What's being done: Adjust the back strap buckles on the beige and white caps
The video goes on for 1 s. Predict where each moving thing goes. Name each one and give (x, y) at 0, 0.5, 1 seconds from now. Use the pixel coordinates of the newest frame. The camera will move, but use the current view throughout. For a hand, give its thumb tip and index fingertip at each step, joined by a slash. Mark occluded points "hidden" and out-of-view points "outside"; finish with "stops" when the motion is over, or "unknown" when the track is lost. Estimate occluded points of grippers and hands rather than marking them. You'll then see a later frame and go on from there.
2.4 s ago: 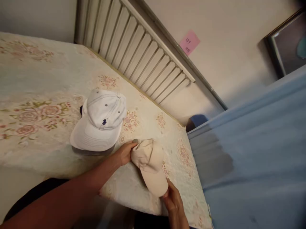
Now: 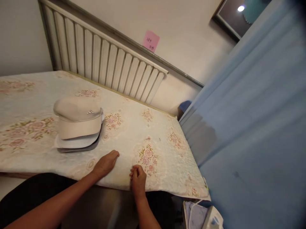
right hand: (135, 170)/(132, 168) (137, 176)/(133, 175) (137, 176)/(133, 174)

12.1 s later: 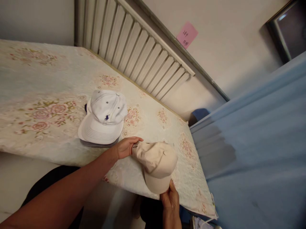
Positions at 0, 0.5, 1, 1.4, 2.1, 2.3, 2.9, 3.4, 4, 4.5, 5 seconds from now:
beige baseball cap: (157, 165) (158, 165) (154, 166) (143, 175) (140, 179) (140, 178) (142, 179) (143, 181) (144, 216) (196, 213) (162, 193)
left hand: (139, 141)/(142, 140) (140, 144)/(142, 142) (140, 141)/(140, 142) (140, 141)/(137, 143) (141, 145)/(139, 145) (141, 145)/(141, 146) (142, 149)/(144, 148) (142, 151)/(146, 147) (143, 173)/(145, 168) (186, 172)/(181, 164) (167, 177)/(165, 174)

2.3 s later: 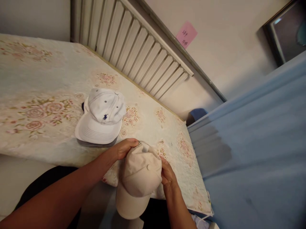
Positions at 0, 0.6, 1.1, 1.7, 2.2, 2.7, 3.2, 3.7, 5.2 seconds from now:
beige baseball cap: (139, 177) (141, 179) (142, 181) (143, 216) (196, 212) (161, 193) (163, 197) (163, 201) (153, 191)
left hand: (140, 145)/(140, 146) (141, 149)/(143, 148) (141, 150)/(145, 147) (142, 173)/(144, 168) (186, 172)/(181, 164) (166, 177)/(164, 173) (163, 187)/(165, 179) (166, 183)/(166, 180) (150, 176)/(150, 167)
right hand: (157, 159)/(152, 157) (163, 146)/(162, 145) (162, 143)/(160, 143) (173, 170)/(170, 174) (236, 159)/(228, 160) (171, 176)/(169, 178) (166, 180)/(167, 183) (169, 182)/(169, 186) (160, 180)/(160, 184)

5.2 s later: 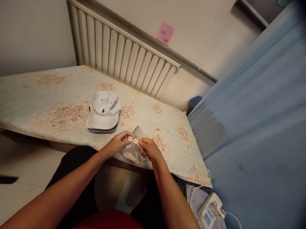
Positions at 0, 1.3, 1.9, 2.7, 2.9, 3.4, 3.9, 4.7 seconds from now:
left hand: (132, 141)/(133, 137) (133, 145)/(135, 140) (135, 145)/(135, 141) (135, 146)/(136, 141) (135, 146)/(136, 142) (135, 146)/(137, 142) (133, 141)/(133, 140) (130, 140)/(128, 143)
right hand: (138, 143)/(140, 147) (139, 143)/(140, 147) (138, 143)/(139, 146) (139, 144)/(139, 148) (140, 146)/(140, 149) (140, 146)/(140, 149) (139, 145)/(139, 149) (149, 150)/(148, 148)

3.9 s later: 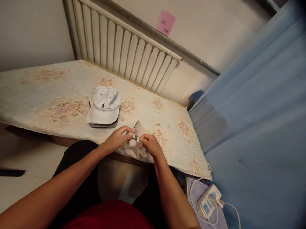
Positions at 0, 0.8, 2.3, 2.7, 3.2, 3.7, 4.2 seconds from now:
beige baseball cap: (136, 144) (138, 142) (136, 146) (136, 145) (137, 145) (140, 145) (145, 142)
left hand: (133, 135)/(133, 135) (131, 135)/(128, 137) (134, 139)/(129, 139) (133, 140)/(129, 140) (135, 141)/(130, 141) (139, 140)/(135, 140) (138, 139)/(133, 138)
right hand: (140, 139)/(140, 143) (150, 143)/(148, 142) (136, 143)/(135, 139) (137, 144)/(136, 141) (139, 146)/(139, 138) (142, 145)/(142, 140) (155, 142)/(155, 140)

